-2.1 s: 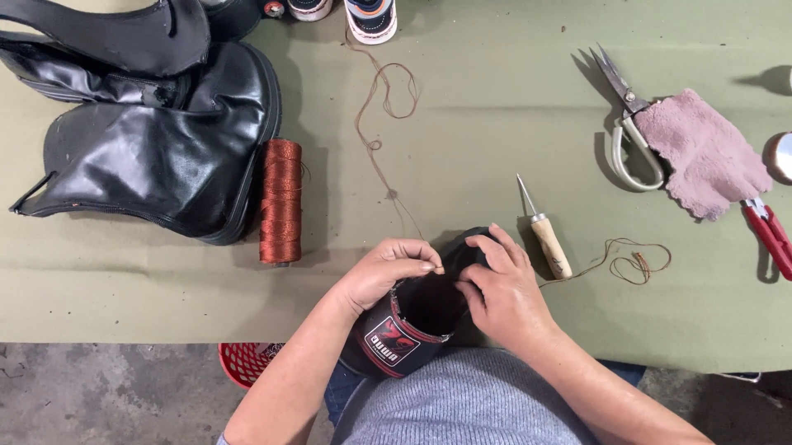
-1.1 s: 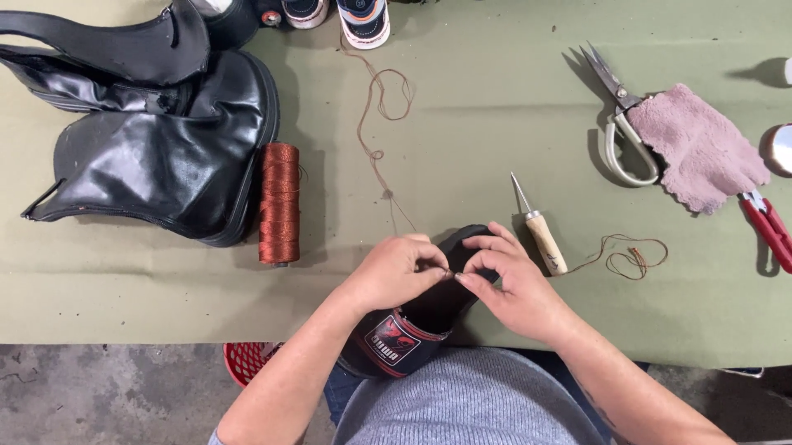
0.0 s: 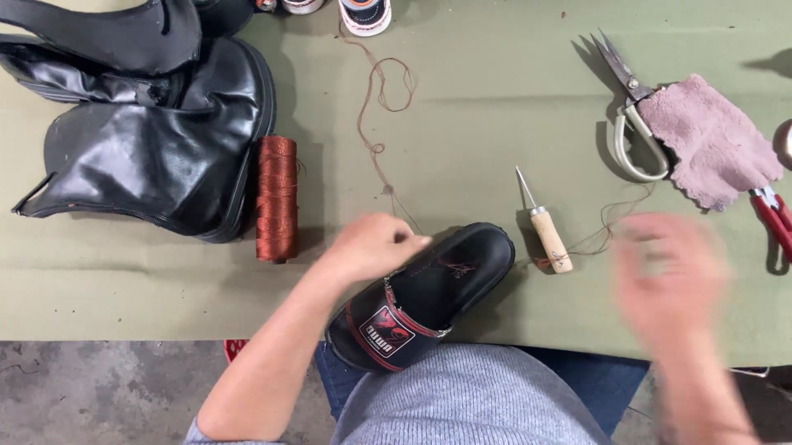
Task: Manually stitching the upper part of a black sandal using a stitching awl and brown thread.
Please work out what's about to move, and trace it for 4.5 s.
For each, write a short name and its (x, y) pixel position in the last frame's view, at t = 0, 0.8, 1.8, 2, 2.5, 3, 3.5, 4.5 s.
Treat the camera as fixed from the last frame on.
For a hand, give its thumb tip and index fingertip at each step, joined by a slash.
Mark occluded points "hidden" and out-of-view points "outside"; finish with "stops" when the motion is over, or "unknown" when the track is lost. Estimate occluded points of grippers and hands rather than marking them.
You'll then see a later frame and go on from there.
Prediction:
wooden-handled stitching awl: (546, 227) (546, 227) (546, 227) (546, 227) (546, 227) (546, 227) (575, 250) (494, 304)
long brown thread: (423, 239) (418, 239) (441, 229) (442, 223) (418, 243) (435, 228) stops
left hand: (431, 239)/(405, 264) (398, 192)/(390, 204) (445, 229)/(436, 235) (446, 221)/(436, 230) (408, 208)/(404, 220) (388, 220)/(390, 211) (421, 270)/(426, 255) (423, 263)/(424, 257)
right hand: (627, 234)/(625, 227) (441, 316)/(443, 311) (443, 316)/(451, 321) (441, 301)/(454, 309) (526, 297)/(522, 300) (580, 243)/(584, 224) (582, 265)/(580, 252) (496, 320)/(492, 288)

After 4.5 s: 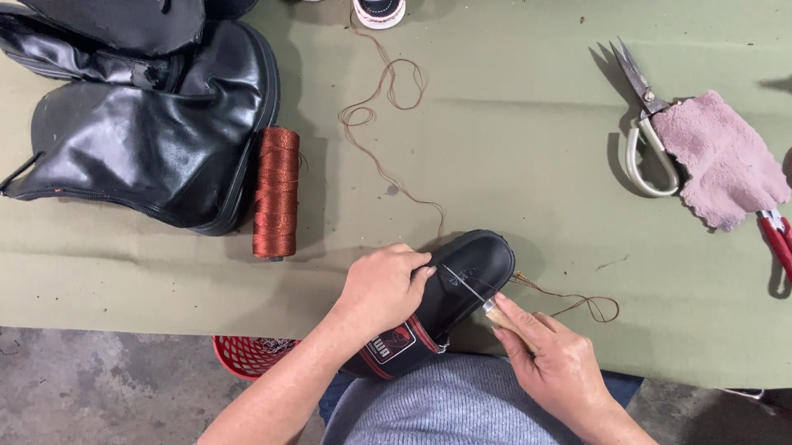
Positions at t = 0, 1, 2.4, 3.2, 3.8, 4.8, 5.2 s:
wooden-handled stitching awl: (500, 315) (483, 300) (481, 296) (501, 308) (500, 314) (481, 312) (475, 309)
long brown thread: (441, 231) (441, 231) (441, 231) (453, 246) (445, 240) (420, 233) (405, 232)
left hand: (428, 269)/(429, 262) (433, 267)/(421, 277) (434, 266)/(434, 263) (467, 245)/(461, 244) (446, 252)/(443, 257) (405, 237)/(404, 240) (430, 282)/(435, 250)
right hand: (502, 331)/(499, 299) (490, 314)/(476, 287) (487, 312)/(468, 278) (505, 323)/(491, 293) (497, 329)/(489, 297) (480, 327)/(469, 293) (476, 323)/(467, 288)

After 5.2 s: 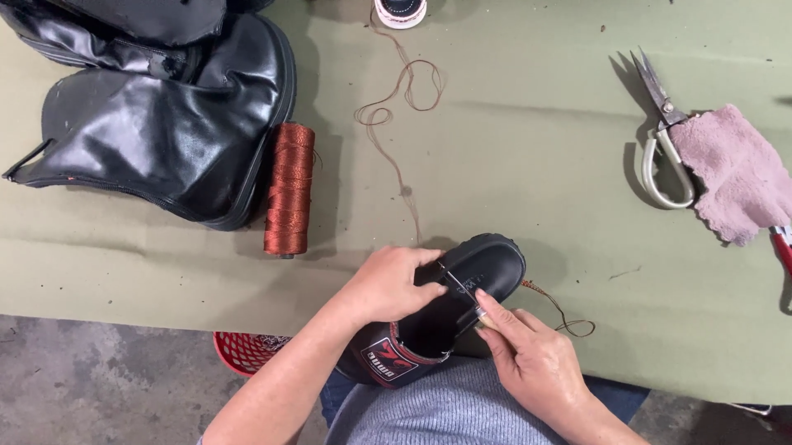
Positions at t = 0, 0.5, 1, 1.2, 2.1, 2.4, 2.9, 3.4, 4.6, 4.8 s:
wooden-handled stitching awl: (486, 315) (491, 326) (493, 328) (496, 329) (521, 312) (518, 278) (545, 235) (519, 223) (507, 249) (516, 252)
long brown thread: (418, 237) (418, 237) (418, 237) (418, 237) (443, 267) (445, 262) (451, 269) (448, 268) (446, 274) (462, 280)
left hand: (442, 287)/(446, 254) (445, 280)/(435, 265) (444, 282)/(436, 267) (445, 281)/(437, 266) (440, 278)/(427, 266) (445, 279)/(431, 267) (445, 279)/(434, 271) (442, 283)/(438, 266) (452, 285)/(450, 269) (458, 287)/(460, 281)
right hand: (486, 329)/(480, 294) (496, 331)/(474, 304) (497, 340)/(484, 304) (497, 329)/(476, 306) (523, 324)/(519, 294) (540, 298)/(534, 278) (611, 185)/(585, 183) (568, 182)/(559, 169) (527, 210)/(530, 195) (536, 215)/(546, 199)

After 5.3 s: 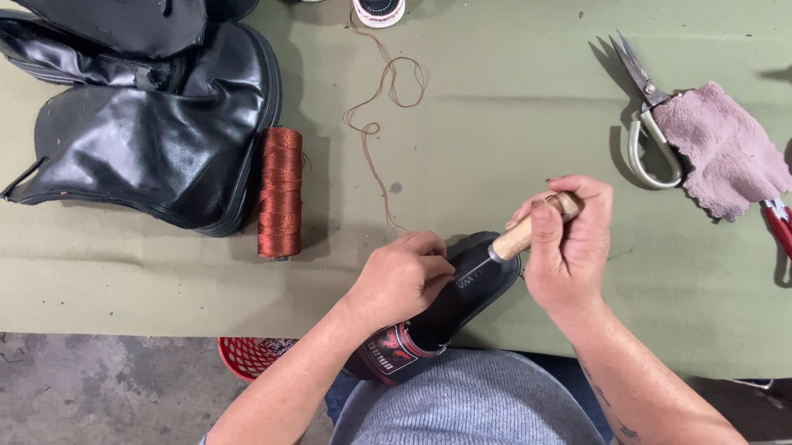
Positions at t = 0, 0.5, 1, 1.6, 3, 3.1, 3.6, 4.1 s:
wooden-handled stitching awl: (514, 240) (526, 238) (532, 249) (604, 199) (612, 193) stops
right hand: (543, 204)/(551, 186) (562, 215)/(578, 202) (570, 224)/(583, 209) (662, 195)/(667, 199) (474, 262)/(483, 262) (473, 265)/(483, 264) (471, 300)/(484, 305) (465, 245)/(469, 252)

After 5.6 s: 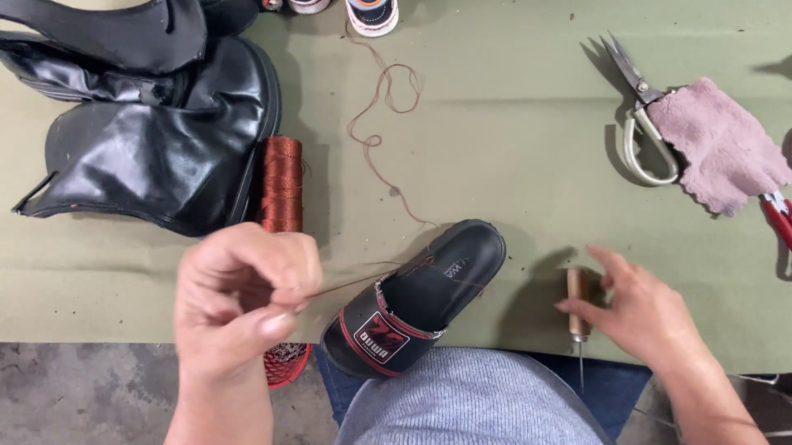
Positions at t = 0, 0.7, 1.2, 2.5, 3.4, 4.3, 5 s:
wooden-handled stitching awl: (579, 315) (559, 243) (559, 243) (559, 243) (559, 243) (566, 239) (522, 278)
long brown thread: (423, 257) (420, 229) (424, 247) (437, 256) (426, 258) (414, 253) (419, 253)
left hand: (288, 317)/(288, 291) (546, 433)/(545, 409) (415, 244)/(411, 252) (433, 242)/(427, 250) (413, 225)/(407, 237) (406, 256)/(405, 255) (417, 264)/(414, 263)
right hand: (562, 303)/(591, 249) (446, 362)/(432, 348) (642, 302)/(639, 283) (454, 296)/(457, 294) (448, 284)/(458, 293) (592, 263)/(549, 237) (519, 296)/(515, 260)

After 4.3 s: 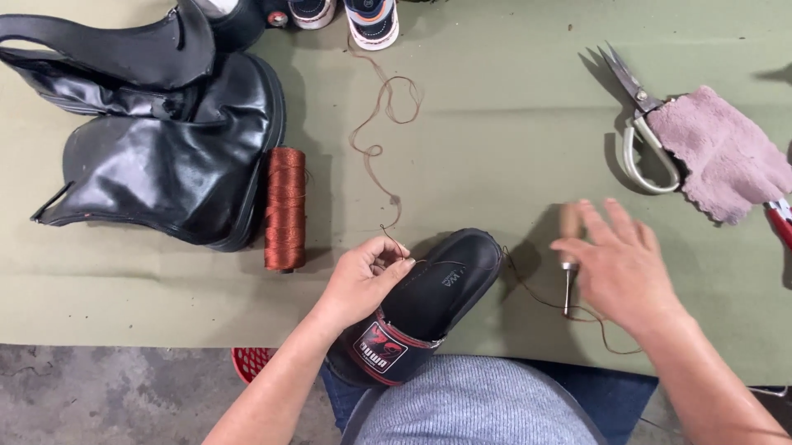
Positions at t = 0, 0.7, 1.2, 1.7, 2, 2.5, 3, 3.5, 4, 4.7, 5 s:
wooden-handled stitching awl: (569, 247) (523, 286) (496, 307) (500, 305) (496, 307) (494, 308) (494, 308) (494, 308) (483, 297) stops
left hand: (408, 263)/(407, 262) (420, 271)/(417, 269) (421, 274)/(418, 272) (423, 271)/(425, 269) (421, 271)/(425, 269) (422, 270)/(424, 271) (422, 271)/(424, 270) (421, 271)/(424, 272) (421, 271)/(421, 277) stops
right hand: (597, 271)/(553, 244) (521, 304)/(517, 268) (493, 319)/(492, 289) (500, 320)/(494, 290) (496, 318)/(485, 287) (496, 318)/(485, 287) (496, 319)/(486, 288) (495, 320)/(485, 287) (481, 311)/(470, 285) (475, 298)/(467, 276) (474, 296)/(467, 275)

